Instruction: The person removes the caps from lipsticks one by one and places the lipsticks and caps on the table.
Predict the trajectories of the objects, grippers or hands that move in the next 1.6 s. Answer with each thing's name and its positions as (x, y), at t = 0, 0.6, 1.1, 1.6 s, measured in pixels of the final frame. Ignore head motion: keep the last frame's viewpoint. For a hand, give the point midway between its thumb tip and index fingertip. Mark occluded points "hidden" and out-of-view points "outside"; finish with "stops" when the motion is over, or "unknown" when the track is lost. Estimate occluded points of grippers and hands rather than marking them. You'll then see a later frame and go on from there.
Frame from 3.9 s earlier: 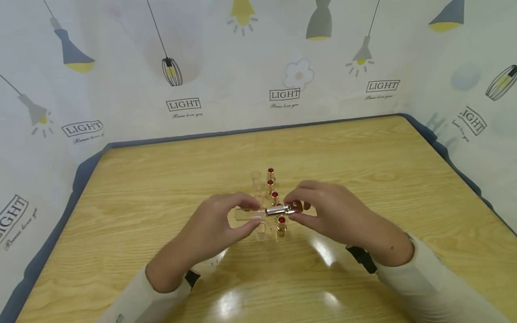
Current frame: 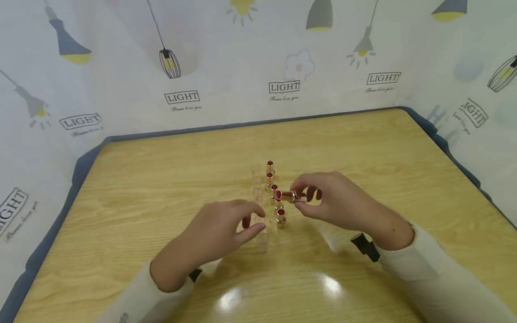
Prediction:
gold tube of red lipstick: (290, 196) (286, 235) (286, 239) (286, 239)
right hand: (293, 200) (285, 235) stops

